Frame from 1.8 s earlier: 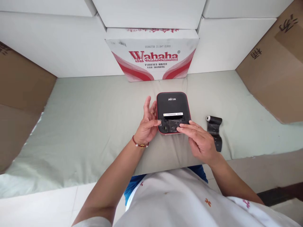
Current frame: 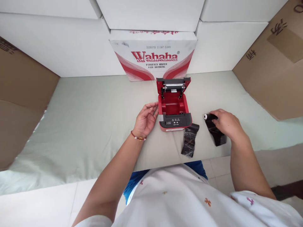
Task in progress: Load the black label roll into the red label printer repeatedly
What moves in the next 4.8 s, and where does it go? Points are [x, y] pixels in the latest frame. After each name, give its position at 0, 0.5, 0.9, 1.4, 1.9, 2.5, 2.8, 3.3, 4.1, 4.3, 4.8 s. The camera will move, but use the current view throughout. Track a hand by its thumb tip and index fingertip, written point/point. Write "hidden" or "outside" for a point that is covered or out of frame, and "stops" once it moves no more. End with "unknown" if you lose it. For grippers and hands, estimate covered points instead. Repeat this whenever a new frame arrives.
black label roll: [211, 118] [197, 112] [191, 107] [172, 102] [171, 107] hidden hidden hidden hidden hidden [170, 106]
left hand: [153, 108]/[153, 105] [153, 108]/[153, 105] [154, 109]/[153, 106] [153, 117]/[156, 113] [173, 131]/[179, 123] [173, 132]/[180, 127] [173, 132]/[181, 127] [163, 124]/[164, 114] [162, 118]/[151, 94] [162, 118]/[152, 95] [162, 118]/[156, 97]
right hand: [215, 119]/[210, 114] [201, 112]/[193, 108] [193, 111]/[190, 104] [175, 103]/[171, 97] [173, 98]/[169, 95] [186, 110]/[178, 106] [188, 114]/[183, 115] [186, 111]/[179, 110] [183, 126]/[174, 123] [178, 119]/[172, 118] [174, 106]/[173, 106]

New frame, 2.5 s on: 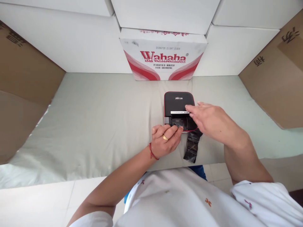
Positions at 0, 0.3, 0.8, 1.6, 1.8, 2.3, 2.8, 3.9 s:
black label roll: [195, 135] [195, 135] [195, 135] [195, 135] [195, 135] [195, 135] [195, 135] [202, 136]
black label roll: hidden hidden hidden hidden hidden [176, 108] [183, 104] [214, 130]
left hand: [178, 134]/[185, 130] [178, 135]/[187, 130] [169, 126]/[171, 117] [168, 120]/[158, 95] [169, 120]/[158, 96] [168, 120]/[162, 98] [168, 120]/[164, 99] [168, 120]/[164, 101]
right hand: [193, 113]/[184, 109] [195, 118]/[189, 118] [193, 115]/[186, 112] [190, 129]/[181, 126] [185, 122]/[179, 121] [180, 108]/[178, 108] [185, 109]/[184, 105] [203, 138]/[197, 134]

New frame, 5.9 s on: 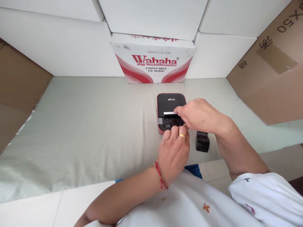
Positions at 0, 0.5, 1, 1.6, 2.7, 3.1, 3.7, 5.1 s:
black label roll: hidden hidden hidden [170, 111] [201, 111] [190, 134] stops
black label roll: [203, 136] [203, 136] [203, 136] [203, 136] [203, 136] [205, 123] [223, 119] [171, 111]
left hand: [183, 138]/[185, 131] [183, 140]/[185, 133] [161, 118]/[153, 98] [162, 119]/[155, 98] [160, 120]/[157, 102] [160, 120]/[158, 103] [161, 119]/[158, 103] [158, 124]/[159, 118]
right hand: [186, 115]/[183, 118] [181, 117]/[177, 117] [190, 131]/[179, 126] [193, 127]/[183, 122] [200, 118]/[198, 112] [204, 121]/[202, 116] [216, 126]/[209, 115] [178, 126]/[170, 125]

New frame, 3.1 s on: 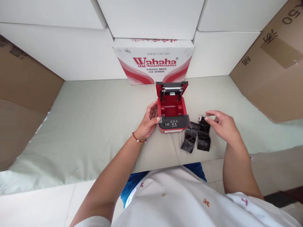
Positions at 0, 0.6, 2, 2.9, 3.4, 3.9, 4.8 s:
black label roll: [205, 121] [218, 116] [170, 110] [170, 110] hidden hidden [169, 108]
left hand: [160, 119]/[158, 102] [160, 118]/[158, 102] [158, 123]/[159, 117] [172, 133]/[179, 130] [172, 132]/[180, 130] [159, 119]/[153, 107] [157, 112]/[156, 103]
right hand: [204, 120]/[203, 115] [214, 124]/[207, 113] [177, 124]/[169, 124] [180, 91]/[177, 81] [184, 116]/[183, 118] [184, 115]/[178, 114] [174, 107]/[171, 106]

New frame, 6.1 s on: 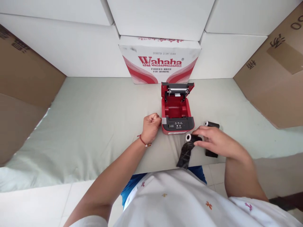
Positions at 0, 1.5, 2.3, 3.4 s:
left hand: [163, 119]/[151, 124] [175, 133]/[181, 130] [173, 133]/[180, 130] [165, 120]/[159, 100]
right hand: [195, 140]/[190, 137] [187, 109]/[179, 104] [188, 128]/[179, 125] [185, 130]/[179, 130]

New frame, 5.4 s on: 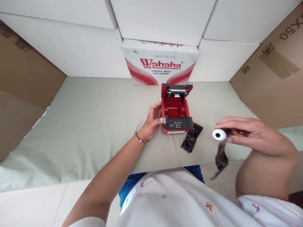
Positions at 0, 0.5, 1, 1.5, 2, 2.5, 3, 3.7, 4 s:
left hand: [164, 119]/[162, 104] [164, 119]/[162, 104] [163, 121]/[160, 109] [171, 133]/[180, 128] [172, 135]/[179, 130] [163, 122]/[164, 115] [166, 120]/[155, 98] [164, 119]/[162, 103] [165, 119]/[162, 104]

